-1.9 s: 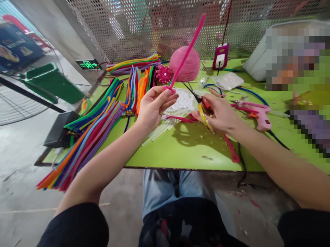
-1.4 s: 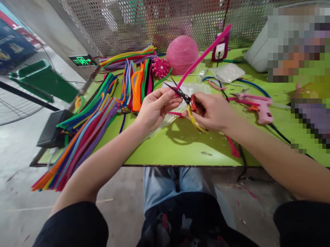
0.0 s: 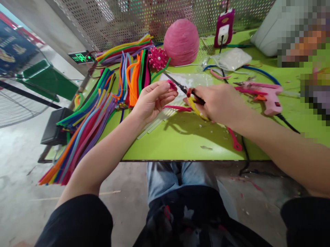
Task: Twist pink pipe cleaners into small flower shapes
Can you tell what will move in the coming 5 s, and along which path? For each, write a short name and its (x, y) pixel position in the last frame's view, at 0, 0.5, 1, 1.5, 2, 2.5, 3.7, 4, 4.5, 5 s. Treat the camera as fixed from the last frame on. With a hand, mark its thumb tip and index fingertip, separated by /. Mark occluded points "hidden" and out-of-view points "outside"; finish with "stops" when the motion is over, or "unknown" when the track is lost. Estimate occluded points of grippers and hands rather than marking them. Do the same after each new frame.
scissors with red and yellow handles: (190, 96) (192, 84) (188, 81) stops
pink pipe cleaner: (173, 86) (175, 88) (182, 95) (184, 102) (182, 103) (182, 105) (189, 105) (196, 120) (188, 105) (187, 101)
left hand: (169, 82)/(166, 87) (173, 83)/(170, 91) (177, 86)/(177, 92) (187, 98)/(182, 100) (181, 104)/(179, 105) (180, 105)/(175, 106) (184, 104)/(187, 103) (180, 116)/(188, 123) (193, 112)/(184, 108) (195, 102)/(183, 104)
right hand: (186, 102)/(196, 103) (194, 84)/(194, 82) (179, 95)/(184, 100) (187, 102)/(190, 107) (184, 104)/(189, 105) (185, 104)/(188, 110) (178, 98)/(191, 107) (187, 114)/(197, 122) (184, 102)/(193, 111) (185, 96)/(191, 109)

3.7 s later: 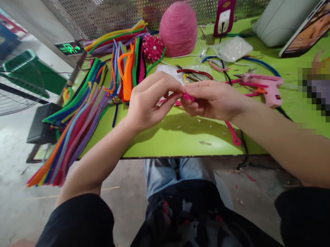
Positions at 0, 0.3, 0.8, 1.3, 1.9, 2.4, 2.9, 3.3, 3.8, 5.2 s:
pink pipe cleaner: (188, 97) (195, 114) (186, 98) (186, 93) (189, 91) (185, 89) (185, 90) (184, 102) (178, 82) (182, 95)
left hand: (182, 97)/(185, 96) (178, 110)/(187, 117) (192, 105)/(182, 101) (194, 93)/(181, 97) (193, 95)/(182, 98) (186, 85)/(175, 96) (181, 81)/(176, 95) (189, 94)/(179, 102) (177, 80)/(164, 89) (185, 85)/(176, 99)
right hand: (176, 90)/(190, 100) (187, 107)/(197, 116) (182, 95)/(192, 104) (183, 88)/(190, 102) (182, 93)/(192, 96) (175, 95)/(189, 97) (187, 90)/(194, 98) (186, 104)/(198, 107) (183, 81)/(188, 86) (183, 97)/(192, 98)

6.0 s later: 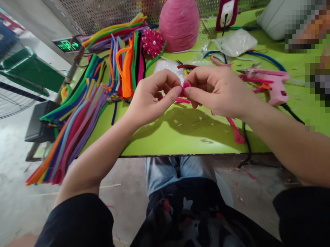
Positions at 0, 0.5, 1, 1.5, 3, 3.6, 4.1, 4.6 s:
pink pipe cleaner: (185, 88) (184, 91) (185, 88) (184, 90) (183, 56) stops
pink pipe cleaner: hidden hidden hidden hidden (140, 29) (142, 61) (148, 65) hidden
bundle of orange, green, black and blue pipe cleaners: (127, 66) (127, 66) (127, 66) (127, 66) (127, 46) (125, 50) (132, 63) (132, 66)
left hand: (189, 88)/(178, 93) (186, 91)/(178, 95) (185, 86)/(177, 95) (184, 88)/(175, 98) (130, 68)/(116, 50) (128, 66)/(121, 56) (146, 77)/(139, 80) (136, 74)/(131, 59)
right hand: (178, 92)/(187, 96) (175, 95)/(189, 103) (179, 91)/(188, 99) (180, 95)/(188, 101) (138, 62)/(146, 65) (141, 57)/(142, 58) (147, 49)/(151, 52) unknown

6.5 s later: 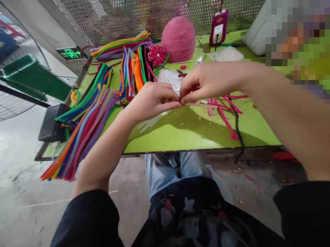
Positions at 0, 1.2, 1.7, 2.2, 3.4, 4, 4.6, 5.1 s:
pink pipe cleaner: (183, 99) (188, 97) (179, 84) (190, 97) (182, 75) (190, 98) (182, 72) (185, 75)
translucent glue stick: (195, 104) (200, 100) (191, 75) (202, 99) (193, 68) (199, 98) (195, 58) (193, 59)
left hand: (180, 105)/(177, 108) (183, 101)/(183, 101) (181, 85)/(173, 89) (187, 101)/(187, 100) (179, 80)/(170, 83) (184, 104)/(183, 103) (178, 79)/(168, 84) (182, 80)/(174, 91)
right hand: (182, 101)/(185, 100) (189, 93)/(186, 95) (186, 90)/(184, 95) unknown

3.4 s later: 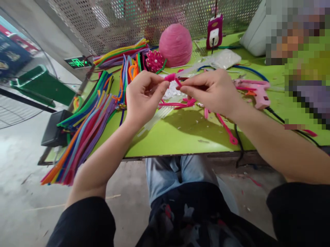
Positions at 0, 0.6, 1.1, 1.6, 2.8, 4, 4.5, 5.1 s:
pink pipe cleaner: (175, 79) (185, 101) (174, 76) (178, 79) (174, 90) (206, 60) (224, 85) (232, 94)
translucent glue stick: (185, 72) (193, 101) (186, 62) (185, 63) (174, 88) (186, 65) (189, 67) (194, 78)
left hand: (171, 84)/(164, 87) (179, 107)/(178, 107) (170, 83)/(162, 88) (174, 84)/(169, 95) (181, 94)/(173, 97) (177, 79)/(171, 93) (181, 81)/(170, 90) (181, 81)/(170, 97)
right hand: (179, 91)/(180, 96) (190, 94)/(188, 97) (176, 90)/(176, 93) (171, 94)/(174, 91) (177, 95)/(178, 100) (203, 65)/(195, 52) (170, 96)/(177, 84) (170, 99)/(179, 89)

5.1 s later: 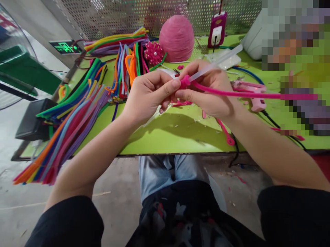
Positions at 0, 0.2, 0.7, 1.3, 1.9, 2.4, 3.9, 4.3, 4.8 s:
pink pipe cleaner: (237, 94) (229, 102) (242, 90) (228, 89) (207, 70) (203, 47) (184, 89) (176, 69) (201, 87)
translucent glue stick: (199, 74) (201, 73) (199, 74) (151, 87) (156, 88) hidden hidden hidden hidden
left hand: (185, 76)/(171, 92) (183, 77)/(172, 96) (178, 89)/(170, 88) (197, 96)/(194, 86) (179, 88)/(186, 80) (170, 84)/(177, 82) (187, 101)/(179, 90) (171, 79)/(166, 64) (162, 58)/(157, 56)
right hand: (172, 94)/(181, 84) (171, 92)/(180, 86) (183, 82)/(190, 77) (181, 95)/(196, 69) (179, 98)/(184, 85) (181, 78)/(188, 73) (191, 88)/(176, 90) (182, 91)/(186, 74) (193, 98)/(176, 88)

